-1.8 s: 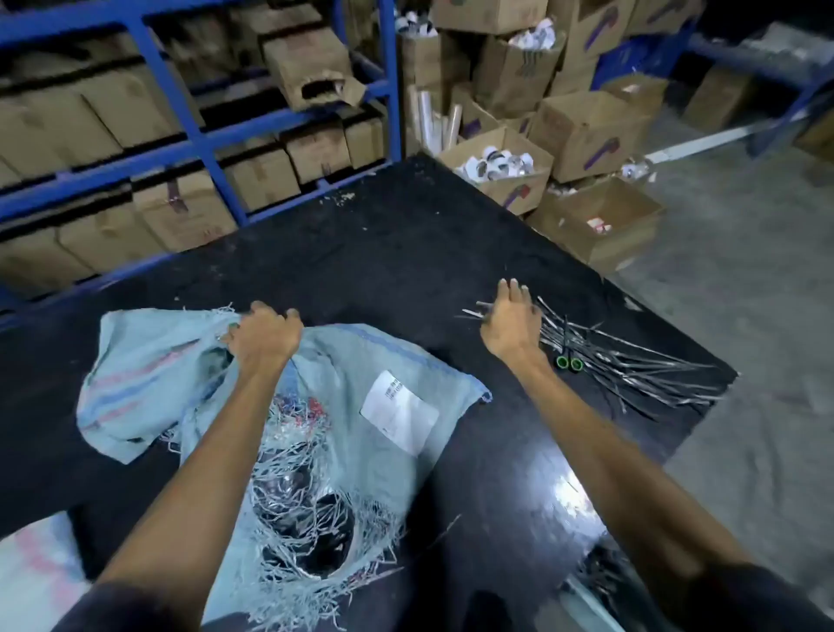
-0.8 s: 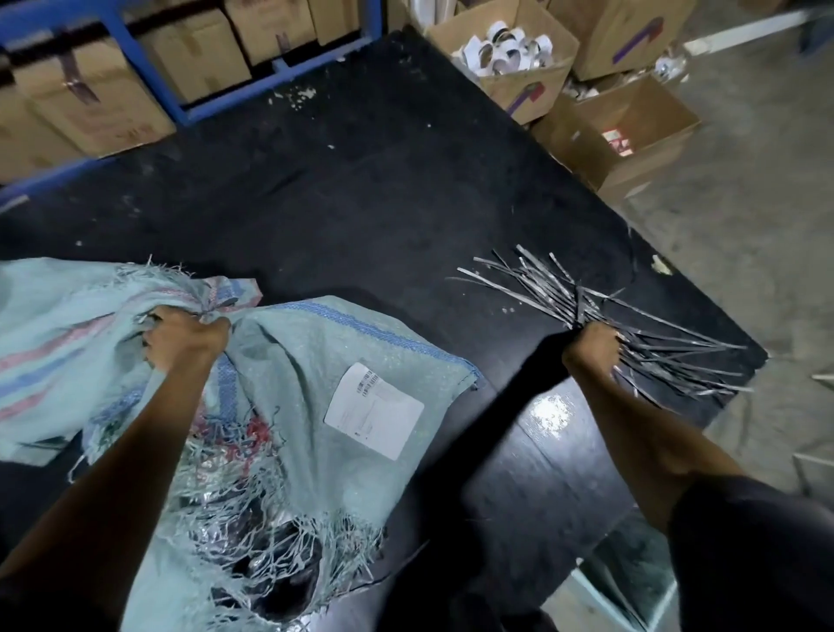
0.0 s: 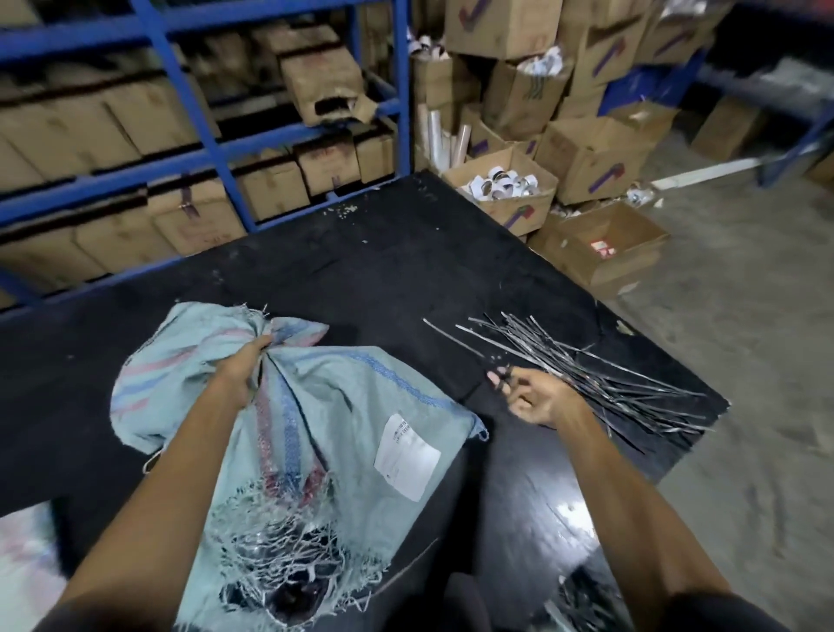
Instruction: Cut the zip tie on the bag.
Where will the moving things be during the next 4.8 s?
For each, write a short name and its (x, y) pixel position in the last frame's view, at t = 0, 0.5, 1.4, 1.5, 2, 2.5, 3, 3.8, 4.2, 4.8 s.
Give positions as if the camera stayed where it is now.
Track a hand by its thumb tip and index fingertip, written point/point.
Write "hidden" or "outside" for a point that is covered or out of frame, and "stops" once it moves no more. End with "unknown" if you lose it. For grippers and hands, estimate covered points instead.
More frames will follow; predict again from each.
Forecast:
blue-green striped woven sack: (287, 437) (296, 437) (249, 476) (247, 476) (247, 480) (244, 485) (255, 486) (255, 492) (289, 472) (318, 434)
green-handled scissors: (500, 373) (431, 350) (260, 431) (267, 429) (262, 429) (274, 430) (274, 440) (275, 418) (383, 339) (529, 364)
left hand: (284, 337)/(283, 355) (265, 332)/(256, 357) (211, 332)/(218, 356) (207, 332)/(217, 347) (206, 363)/(216, 381) (227, 370)/(179, 424) (228, 361)/(198, 409) (227, 364)/(217, 411) (240, 347)/(240, 379) (310, 357)/(292, 395)
right hand: (501, 374)/(502, 373) (429, 358)/(442, 357) (264, 439)/(304, 425) (283, 440)/(303, 426) (272, 433)/(309, 431) (281, 442)/(316, 421) (281, 481)/(333, 428) (274, 439)/(314, 396) (373, 359)/(403, 357) (513, 376)/(539, 374)

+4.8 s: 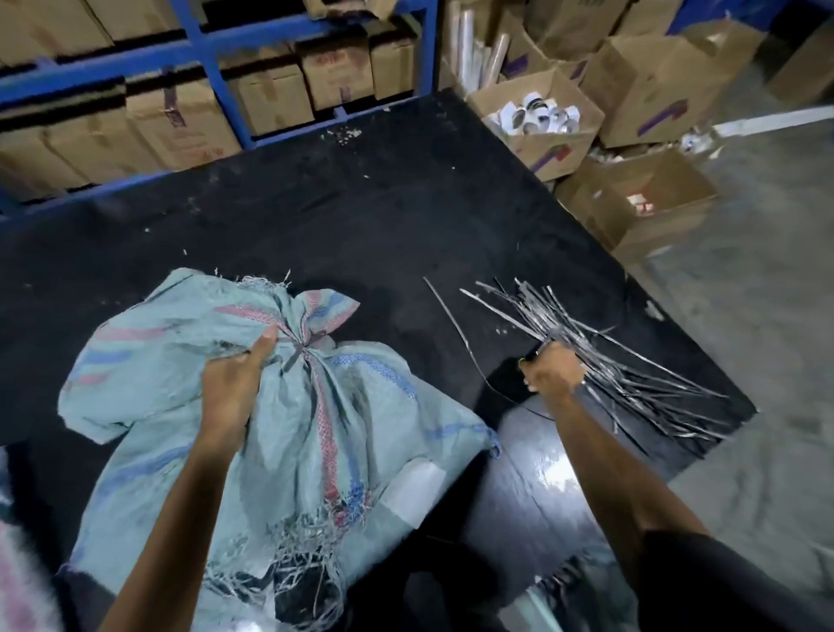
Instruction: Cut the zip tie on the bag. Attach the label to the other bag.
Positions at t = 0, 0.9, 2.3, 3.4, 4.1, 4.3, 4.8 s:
blue-green striped woven sack: (280, 424) (277, 435) (273, 435) (264, 415) (257, 421) (254, 406) (254, 406)
green-handled scissors: (537, 352) (528, 376) (528, 376) (528, 376) (528, 376) (528, 376) hidden
white paper label: (412, 491) (412, 491) (412, 491) (381, 454) (364, 456) (275, 482) outside
short zip tie: (298, 347) (255, 348) (437, 537) (442, 530) (442, 530) (442, 530) hidden
left hand: (276, 332)/(253, 376) (205, 347)/(214, 363) (203, 377)/(219, 387) (329, 459)/(344, 368) (308, 430)/(315, 386) (186, 474)/(225, 471) outside
right hand: (517, 363)/(547, 363) (257, 361)/(247, 349) (462, 547)/(455, 548) (386, 412)/(383, 413) (332, 448)/(357, 414) (264, 457)/(256, 405) outside

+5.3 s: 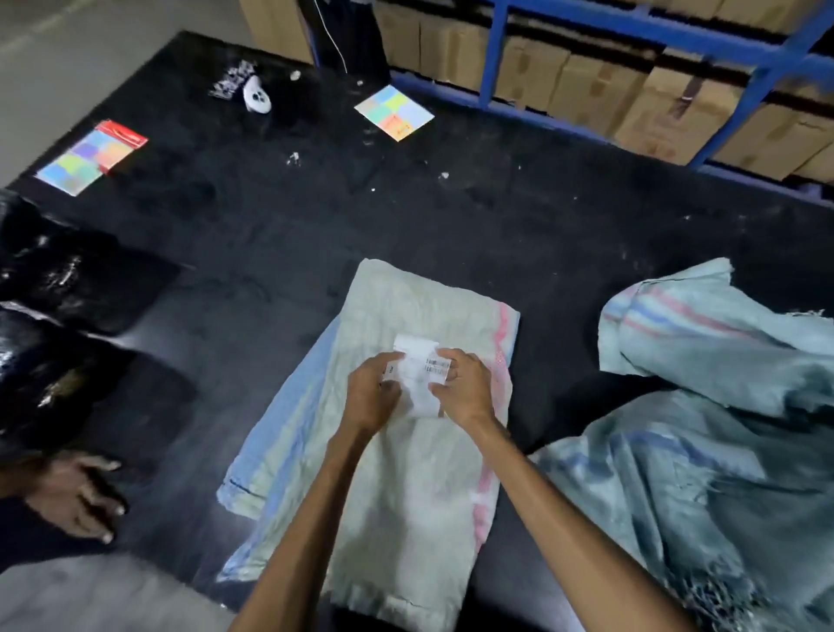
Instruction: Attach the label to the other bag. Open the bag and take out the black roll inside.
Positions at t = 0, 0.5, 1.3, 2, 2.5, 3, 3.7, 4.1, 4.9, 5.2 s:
blue-green striped woven sack: (717, 450) (717, 450) (735, 496) (819, 423) outside outside outside outside outside outside
left hand: (390, 387)/(399, 360) (394, 419)/(397, 347) (733, 321)/(667, 353) outside outside outside unknown
right hand: (435, 391)/(435, 358) (414, 415)/(431, 366) outside outside unknown

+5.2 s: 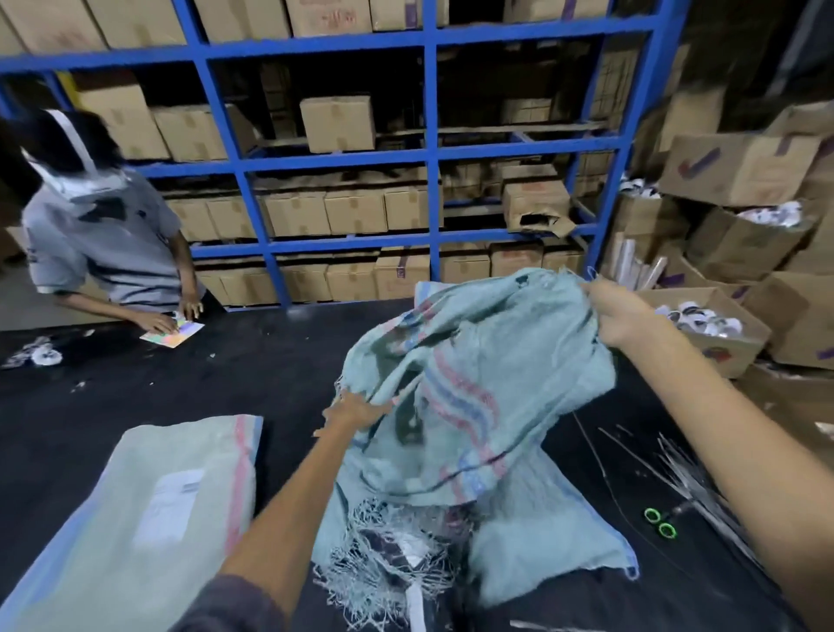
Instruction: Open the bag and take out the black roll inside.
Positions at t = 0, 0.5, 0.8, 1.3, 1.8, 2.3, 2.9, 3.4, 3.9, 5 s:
blue-green striped woven sack: (469, 424) (452, 433) (435, 434) (439, 438) (444, 433) (440, 454) (438, 448) (440, 438) (433, 452) (444, 456)
left hand: (410, 400)/(356, 398) (311, 357)/(331, 362) (332, 363)/(340, 375) (304, 367)/(275, 361) (334, 348)/(334, 345) (295, 410)/(285, 389) (302, 363)/(313, 368) (349, 391)/(358, 386) (333, 397)/(293, 396) (339, 412)/(333, 429)
right hand: (565, 293)/(541, 293) (611, 324)/(632, 312) (534, 324)/(510, 332) (570, 356)/(580, 345) (537, 336)/(521, 340) (583, 361)/(590, 343) (566, 330)/(558, 352) (513, 360)/(507, 366) (547, 382)/(571, 374) (546, 379)/(555, 370)

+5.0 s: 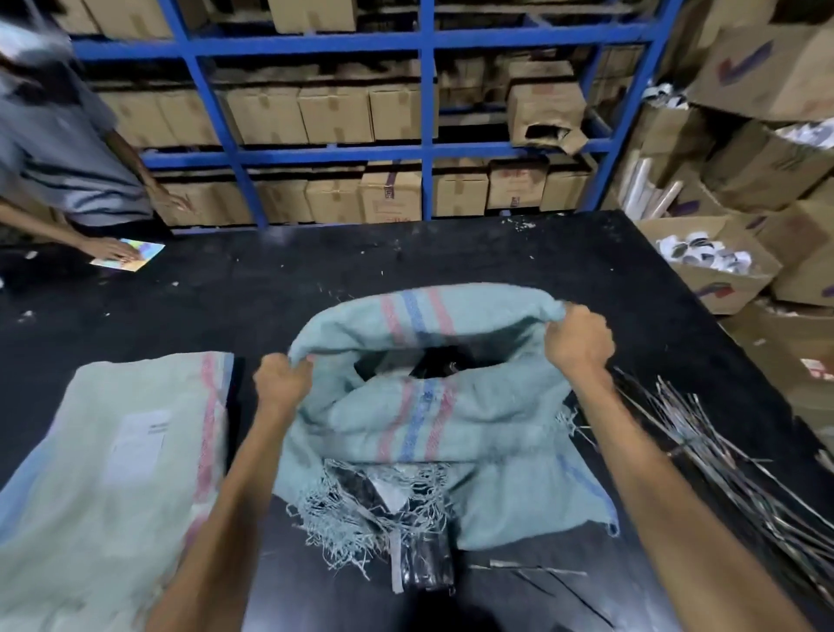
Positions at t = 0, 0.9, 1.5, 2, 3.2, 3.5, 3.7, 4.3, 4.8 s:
blue-green striped woven sack: (430, 410) (434, 406) (419, 398) (422, 421) (421, 464) (421, 483) (418, 484) (418, 425) (418, 425)
black roll with white label: hidden hidden hidden hidden hidden (375, 506) (374, 503) (385, 453) (395, 443)
black plastic-wrapped roll: hidden hidden hidden hidden hidden (453, 480) (453, 480) (451, 440) (448, 434)
left hand: (310, 361)/(304, 379) (301, 355)/(300, 383) (279, 334)/(276, 339) (275, 366)/(287, 369) (359, 492)/(332, 493) (365, 551)/(334, 515) (367, 505)/(327, 541) (377, 465)/(351, 494) (407, 426)/(397, 429)
right hand: (552, 326)/(562, 316) (524, 316)/(540, 317) (507, 329)/(522, 309) (521, 349)/(517, 354) (474, 480)/(478, 459) (468, 534)/(489, 477) (471, 517)/(483, 472) (471, 456)/(460, 415) (461, 424)/(453, 399)

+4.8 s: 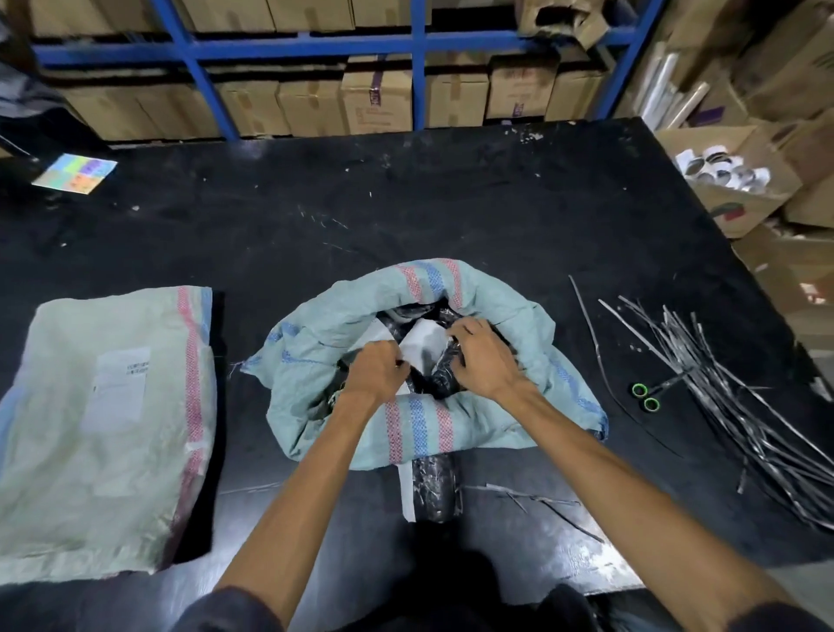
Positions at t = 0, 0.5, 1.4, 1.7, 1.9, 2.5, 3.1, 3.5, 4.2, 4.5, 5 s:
black roll with white label: (391, 378) (398, 389) (285, 313) (211, 502) (208, 507) (223, 516) (203, 498) stops
black roll with white label: (425, 344) (415, 351) (386, 290) (287, 492) (278, 512) (303, 489) stops
black roll with white label: (373, 335) (373, 335) (373, 335) (373, 335) (373, 335) (373, 335) (373, 336) (366, 359) (369, 303) (266, 334) (197, 626)
black plastic-wrapped roll: (447, 370) (419, 363) (419, 363) (419, 363) (419, 363) (419, 363) (431, 347) (427, 356) (424, 318) (361, 355) (269, 611)
left hand: (404, 362)/(393, 365) (400, 398)/(381, 361) (301, 302)/(263, 258) (204, 507)/(186, 473) (211, 554)/(179, 500) (225, 484)/(189, 438) (373, 317)/(371, 319) (387, 331)/(367, 308) (389, 314)/(347, 276) (278, 345)/(218, 301) outside/(154, 607)
right hand: (460, 358)/(452, 333) (438, 359)/(401, 325) (381, 280)/(377, 279) (260, 516)/(273, 463) (248, 573)/(272, 495) (337, 471)/(329, 436) (431, 344)/(439, 353) (424, 362)/(437, 340) (414, 323)/(426, 320) (354, 324)/(355, 316) outside/(274, 574)

